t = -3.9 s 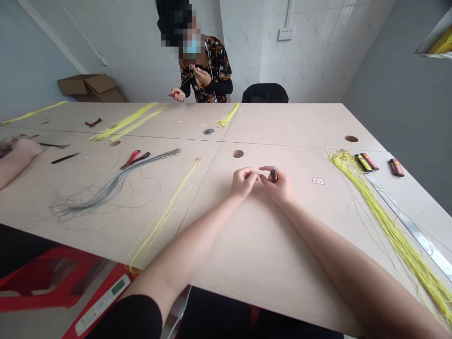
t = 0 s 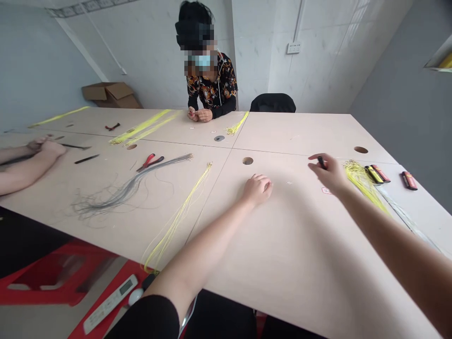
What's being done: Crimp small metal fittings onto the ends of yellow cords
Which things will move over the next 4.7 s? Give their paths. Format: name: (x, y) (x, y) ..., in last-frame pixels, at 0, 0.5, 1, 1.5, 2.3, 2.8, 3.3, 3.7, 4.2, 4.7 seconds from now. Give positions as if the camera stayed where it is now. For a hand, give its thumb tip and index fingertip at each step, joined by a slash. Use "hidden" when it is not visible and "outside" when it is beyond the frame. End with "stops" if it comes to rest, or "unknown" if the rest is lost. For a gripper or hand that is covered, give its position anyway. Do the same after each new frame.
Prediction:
black and orange lighter: (323, 163) (296, 179) (289, 177) (290, 176) (289, 176) (297, 175) (295, 176) (297, 180) (288, 186) (292, 180)
long yellow cord with metal fitting: hidden hidden hidden (199, 184) (201, 188) (264, 205) (263, 205) (262, 208) stops
left hand: (270, 184)/(271, 189) (266, 184)/(270, 185) (221, 162)/(223, 161) (212, 162)/(209, 161) (221, 157)/(219, 157) (272, 171)/(271, 172) (270, 174)/(267, 175) (273, 184)/(274, 186) (277, 190)/(274, 189) (266, 188)/(264, 190)
right hand: (309, 166)/(308, 162) (292, 182)/(288, 179) (289, 184)/(287, 180) (289, 182)/(290, 182) (288, 183)/(287, 183) (291, 180)/(290, 180) (287, 181)/(286, 181) (284, 182)/(283, 186) (280, 190)/(278, 193) (285, 185)/(285, 188)

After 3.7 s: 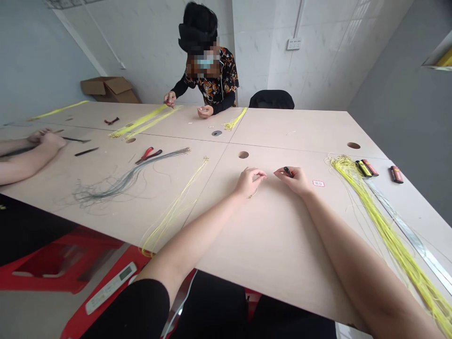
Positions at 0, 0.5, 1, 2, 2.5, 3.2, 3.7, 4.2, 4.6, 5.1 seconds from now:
black and orange lighter: (288, 172) (279, 177) (283, 172) (303, 163) (292, 168) (294, 166) (287, 170) (287, 168) (283, 171) (282, 172)
long yellow cord with metal fitting: (251, 195) (248, 195) (248, 194) (237, 174) (225, 169) (194, 198) stops
left hand: (265, 176)/(266, 178) (269, 181)/(266, 181) (257, 179)/(256, 181) (233, 176)/(236, 175) (220, 168)/(220, 166) (263, 192)/(266, 193) (259, 179)/(261, 176) (263, 179)/(259, 168) (264, 181)/(263, 176) (262, 177)/(263, 176)
right hand: (275, 173)/(275, 178) (271, 181)/(270, 185) (276, 177)/(277, 180) (288, 164)/(292, 167) (280, 171)/(282, 173) (283, 171)/(285, 172) (276, 175)/(278, 177) (275, 169)/(276, 173) (270, 173)/(271, 176) (269, 174)/(269, 178)

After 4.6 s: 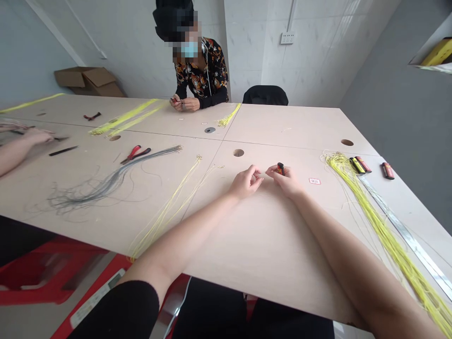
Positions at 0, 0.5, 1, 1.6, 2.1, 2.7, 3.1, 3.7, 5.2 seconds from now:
black and orange lighter: (280, 169) (280, 170) (274, 173) (272, 176) stops
right hand: (268, 172)/(268, 175) (267, 173)/(267, 177) (262, 177)/(262, 179) (262, 179)/(263, 183) (265, 179)/(263, 184) (262, 180)/(263, 184) (263, 180)/(264, 184) (261, 181)/(266, 185) (264, 182)/(270, 184)

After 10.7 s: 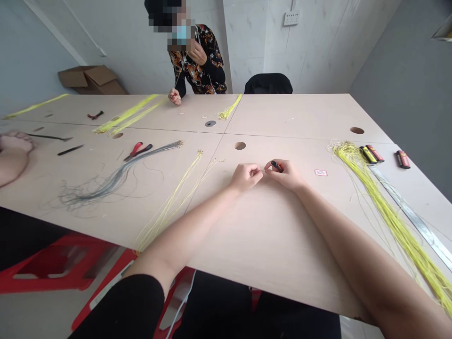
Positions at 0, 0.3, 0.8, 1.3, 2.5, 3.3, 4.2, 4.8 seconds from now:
short thin piece of cord: (263, 170) (263, 171) (264, 172) (264, 168) (267, 168) (278, 192) (267, 170) (265, 168)
left hand: (261, 173)/(258, 179) (262, 174)/(260, 179) (261, 175)/(259, 179) (261, 168)/(259, 175) (263, 170)/(266, 173) (271, 191)/(277, 189) (262, 172)/(261, 178) (262, 172)/(260, 177)

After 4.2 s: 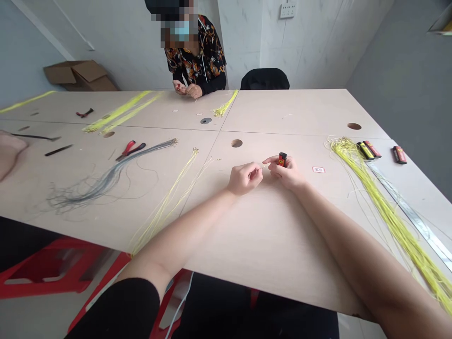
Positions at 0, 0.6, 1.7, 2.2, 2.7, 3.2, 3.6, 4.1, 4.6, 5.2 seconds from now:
black and orange lighter: (282, 161) (279, 162) (275, 163) (277, 159) (269, 171) stops
short thin piece of cord: (264, 168) (262, 166) (261, 168) (258, 164) (256, 159) (260, 161) stops
left hand: (259, 170)/(258, 176) (259, 170)/(257, 175) (257, 172)/(254, 176) (256, 169)/(254, 174) (257, 159)/(253, 169) (261, 163)/(257, 172) stops
right hand: (267, 166)/(264, 165) (263, 166)/(264, 169) (262, 168)/(264, 172) (264, 163)/(266, 166) (267, 154)/(268, 171) (263, 158)/(264, 178) (262, 162)/(268, 175) (263, 166)/(268, 174) (262, 165)/(268, 173) (261, 163)/(268, 173)

